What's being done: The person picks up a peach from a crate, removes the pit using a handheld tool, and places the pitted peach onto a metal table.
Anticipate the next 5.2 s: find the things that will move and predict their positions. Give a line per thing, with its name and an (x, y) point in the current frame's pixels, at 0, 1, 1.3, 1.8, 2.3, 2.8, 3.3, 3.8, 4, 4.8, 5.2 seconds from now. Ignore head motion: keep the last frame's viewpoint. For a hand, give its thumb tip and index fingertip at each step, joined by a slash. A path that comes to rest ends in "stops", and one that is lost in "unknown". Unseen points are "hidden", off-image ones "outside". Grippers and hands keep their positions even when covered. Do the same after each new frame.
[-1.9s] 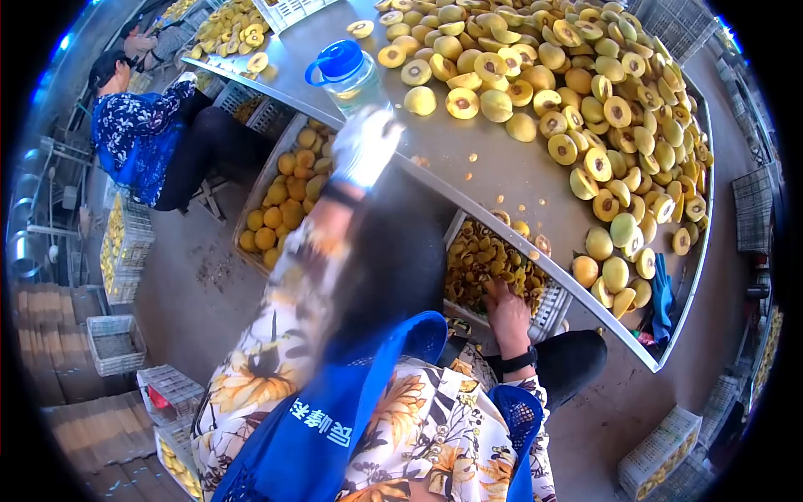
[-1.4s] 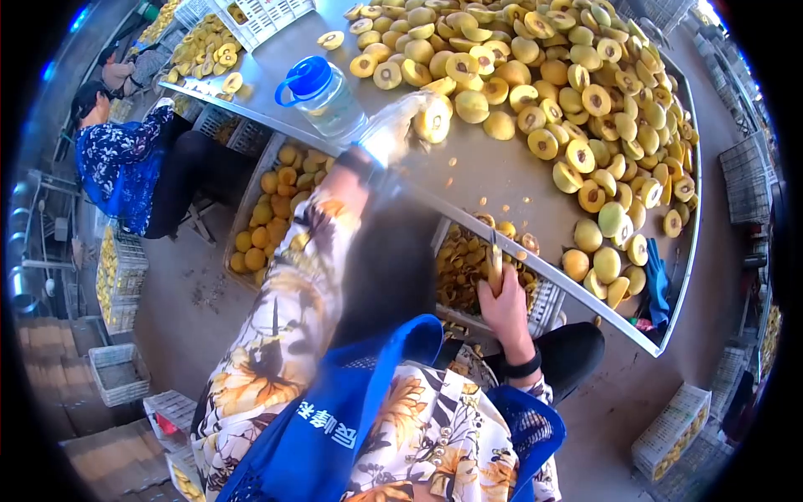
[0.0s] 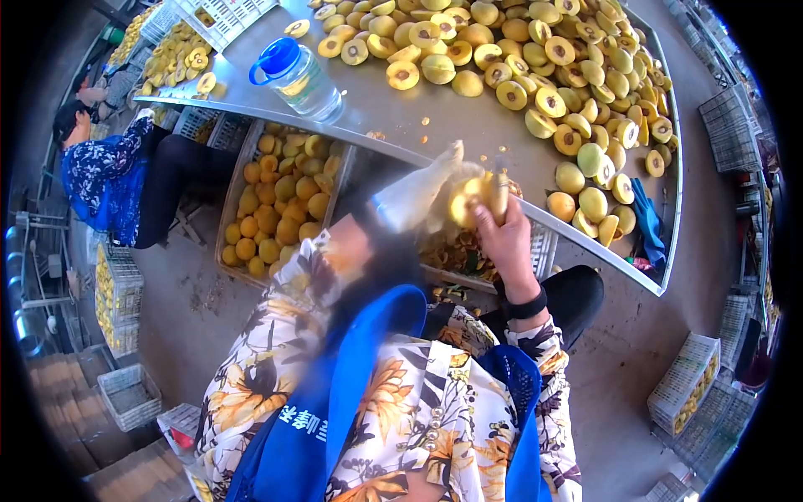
wooden-handled pitting tool: (499, 192) (469, 228) (464, 229) (454, 227) (451, 234) (447, 226) (450, 241) (500, 214) (494, 176) (453, 221) (448, 236)
yellow peach half: (469, 202) (465, 200) (469, 196) (462, 201) (459, 210) (427, 175) hidden hidden hidden hidden hidden
yellow peach half: (403, 75) (403, 75) (403, 75) (403, 75) (403, 75) (403, 75) (403, 75) (439, 100) (461, 181) (443, 193) (436, 204)
left hand: (463, 162)/(481, 178) (467, 168)/(477, 178) (465, 171)/(473, 172) (450, 169)/(462, 186) (466, 179)/(470, 189) (422, 151)/(432, 153) (346, 118)/(328, 106) (439, 120)/(443, 87) (456, 196)/(474, 141) (420, 152)/(448, 172) (444, 155)/(454, 186)
right hand: (472, 207)/(485, 194) (459, 246)/(473, 246) (453, 244)/(462, 240) (439, 253)/(439, 251) (434, 259)/(435, 252) (430, 255)/(426, 245) (439, 256)/(447, 255) (480, 227)/(488, 214) (482, 188)/(481, 176) (443, 238)/(463, 208) (436, 253)/(441, 232)

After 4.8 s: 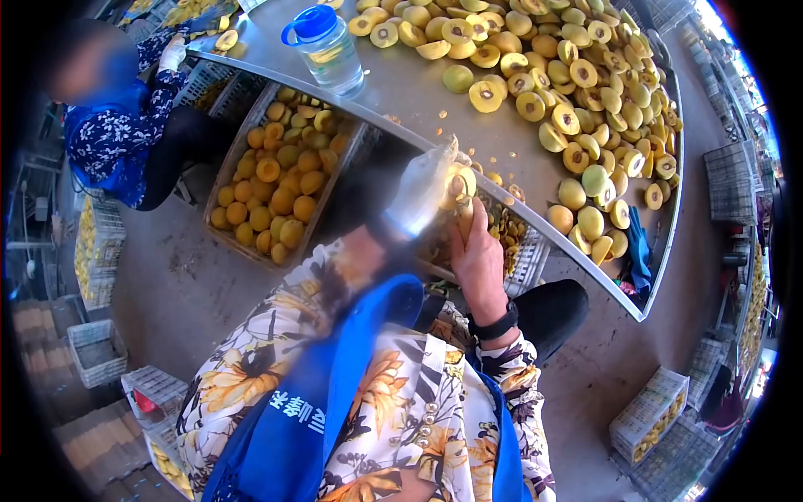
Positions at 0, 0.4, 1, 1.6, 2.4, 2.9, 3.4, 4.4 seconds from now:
wooden-handled pitting tool: (464, 213) (457, 227) (452, 227) (464, 225) (524, 170) (462, 206) (454, 222) (410, 190)
yellow peach half: (486, 95) (486, 95) (486, 95) (486, 95) (493, 165) (447, 177) (446, 189) (388, 162)
left hand: (447, 140)/(468, 165) (466, 148)/(469, 180) (459, 165)/(465, 178) (324, 123)/(310, 116) (490, 190)/(513, 132) (426, 135)/(450, 148) (456, 141)/(465, 173) (346, 133)/(384, 141)
right hand: (452, 227)/(475, 202) (444, 241)/(450, 222) (437, 244)/(437, 242) (447, 245)/(448, 242) (515, 176)/(505, 175) (446, 217)/(461, 218) (443, 240)/(457, 237) (396, 204)/(413, 209)

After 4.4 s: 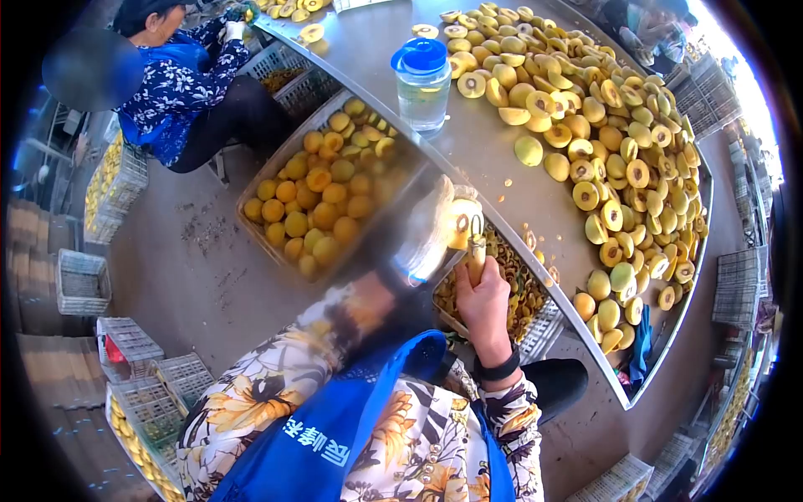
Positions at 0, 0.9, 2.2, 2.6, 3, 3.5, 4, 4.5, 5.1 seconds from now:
wooden-handled pitting tool: (477, 255) (468, 258) (520, 262) (491, 279) (493, 283) (492, 285) (479, 290) (480, 286) (475, 293)
yellow peach half: (464, 222) (473, 227) (486, 267) (487, 248) (499, 257) (502, 257) (496, 266) stops
left hand: (436, 182)/(467, 201) (478, 195)/(483, 214) (501, 206)/(516, 239) (471, 209)/(495, 225) (492, 226)/(506, 234) (504, 226)/(507, 252) (497, 240)/(503, 256) (504, 242)/(507, 249) (509, 253)/(515, 252)
right hand: (461, 265)/(474, 272) (455, 273)/(465, 270) (499, 265)/(509, 254) (478, 286)/(490, 290) (473, 295)/(489, 298) (472, 295)/(476, 295) (464, 300)/(469, 299) stops

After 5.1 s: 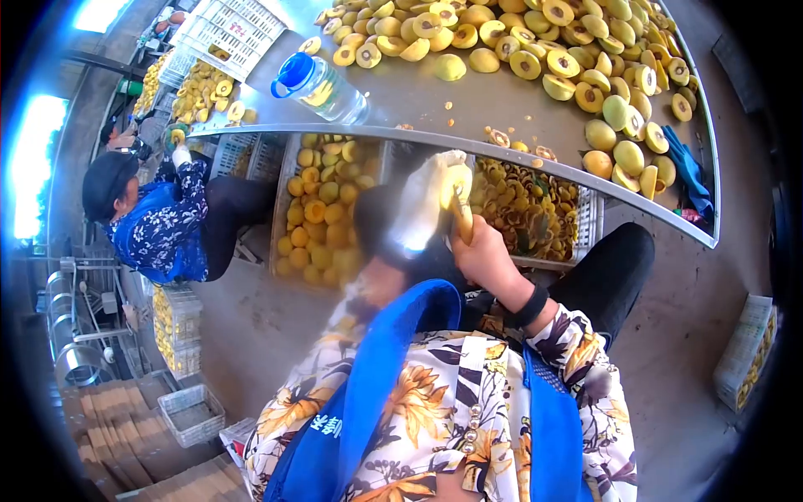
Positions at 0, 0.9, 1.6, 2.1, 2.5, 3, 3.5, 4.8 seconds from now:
wooden-handled pitting tool: (463, 218) (452, 223) (458, 221) (491, 219) (509, 220) (511, 179) (507, 186) (492, 211)
yellow peach half: (457, 186) (453, 193) (459, 195) (319, 179) hidden hidden hidden hidden
greenish-yellow peach half: (450, 67) (450, 67) (450, 67) (450, 67) (451, 65) (472, 113) (501, 164) (495, 177)
left hand: (446, 163)/(462, 159) (431, 170)/(443, 166) (443, 164)/(460, 172) (313, 161)/(315, 164) (451, 65)/(445, 53) (432, 78)/(459, 75) (481, 145)/(485, 131) (476, 147)/(486, 149)
right hand: (457, 232)/(464, 232) (446, 246)/(452, 236) (452, 248)/(449, 243) (483, 240)/(494, 240) (503, 239)/(510, 229) (499, 196)/(513, 194) (499, 207)/(513, 205) (481, 228)/(485, 225)

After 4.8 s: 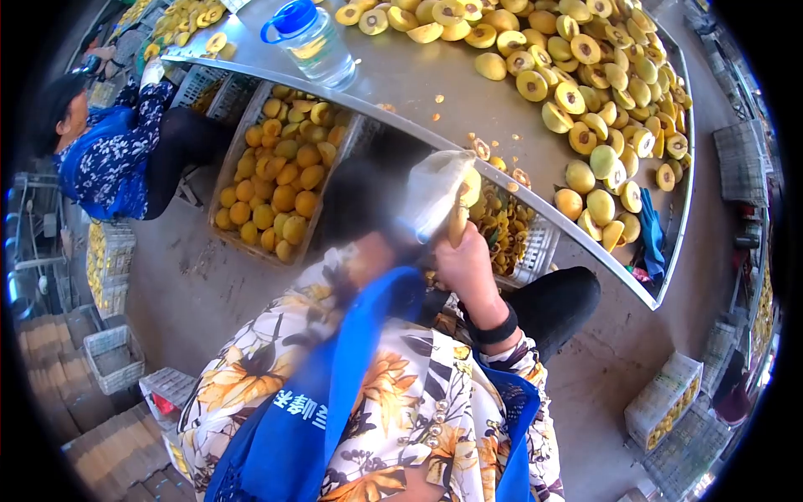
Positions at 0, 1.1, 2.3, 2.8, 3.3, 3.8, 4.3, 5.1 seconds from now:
wooden-handled pitting tool: (458, 221) (466, 227) (500, 203) (465, 229) (461, 235) (487, 232) (576, 264) (483, 215)
yellow peach half: (532, 85) (532, 85) (468, 183) (471, 195) (474, 201) hidden hidden hidden
yellow peach half: (556, 117) (556, 117) (556, 117) (556, 117) (556, 117) (556, 117) (565, 151) (478, 187)
left hand: (468, 160)/(476, 164) (325, 114)/(312, 106) (452, 152)/(468, 155) (462, 157)/(477, 173) (472, 169)/(477, 174) (385, 102)/(361, 85) (565, 172)/(571, 153) (465, 155)/(476, 157)
right hand: (443, 235)/(447, 233) (451, 240)/(457, 236) (479, 210)/(489, 217) (456, 245)/(471, 246) (441, 252)/(440, 251) (477, 243)/(487, 244) (558, 259)/(562, 252) (470, 228)/(485, 218)

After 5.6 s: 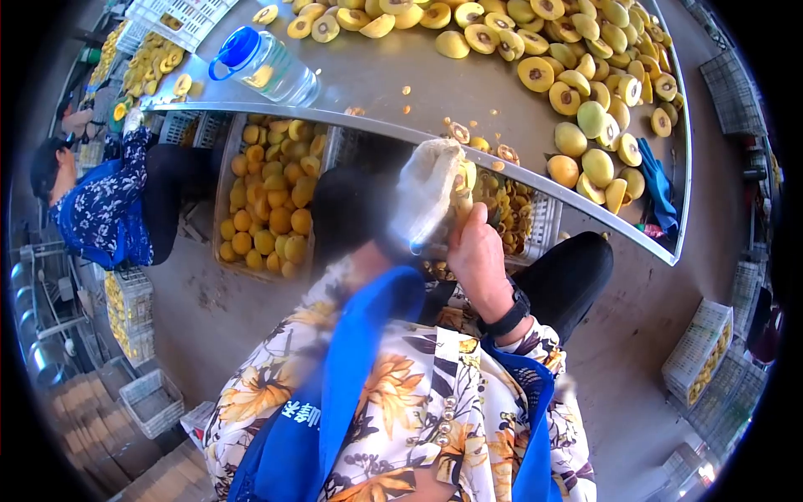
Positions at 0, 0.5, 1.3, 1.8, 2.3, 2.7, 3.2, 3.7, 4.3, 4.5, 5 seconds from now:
wooden-handled pitting tool: (463, 203) (463, 199) (453, 223) (455, 214) (452, 222) (445, 215) (441, 219) (442, 212) (429, 222) (428, 224) (479, 202)
yellow peach half: (463, 177) (459, 173) (447, 199) (454, 189) (447, 196) (445, 185) (449, 191) (451, 187) (444, 194) (444, 196) (426, 192)
left hand: (450, 154)/(457, 153) (437, 154)/(443, 147) (448, 175)/(455, 176) (452, 169)/(453, 161) (452, 175)/(455, 176) (444, 162)/(450, 160) (445, 162)/(453, 168) (438, 154)/(454, 167) (436, 160)/(449, 170) (434, 164)/(445, 175) (413, 168)/(423, 168)
right hand: (455, 227)/(468, 222) (457, 225)/(469, 218) (451, 248)/(461, 236) (453, 240)/(461, 230) (450, 242)/(457, 230) (437, 231)/(443, 222) (436, 239)/(446, 229) (428, 239)/(429, 233) (416, 241)/(425, 230) (417, 246)/(413, 245) (455, 209)/(463, 203)

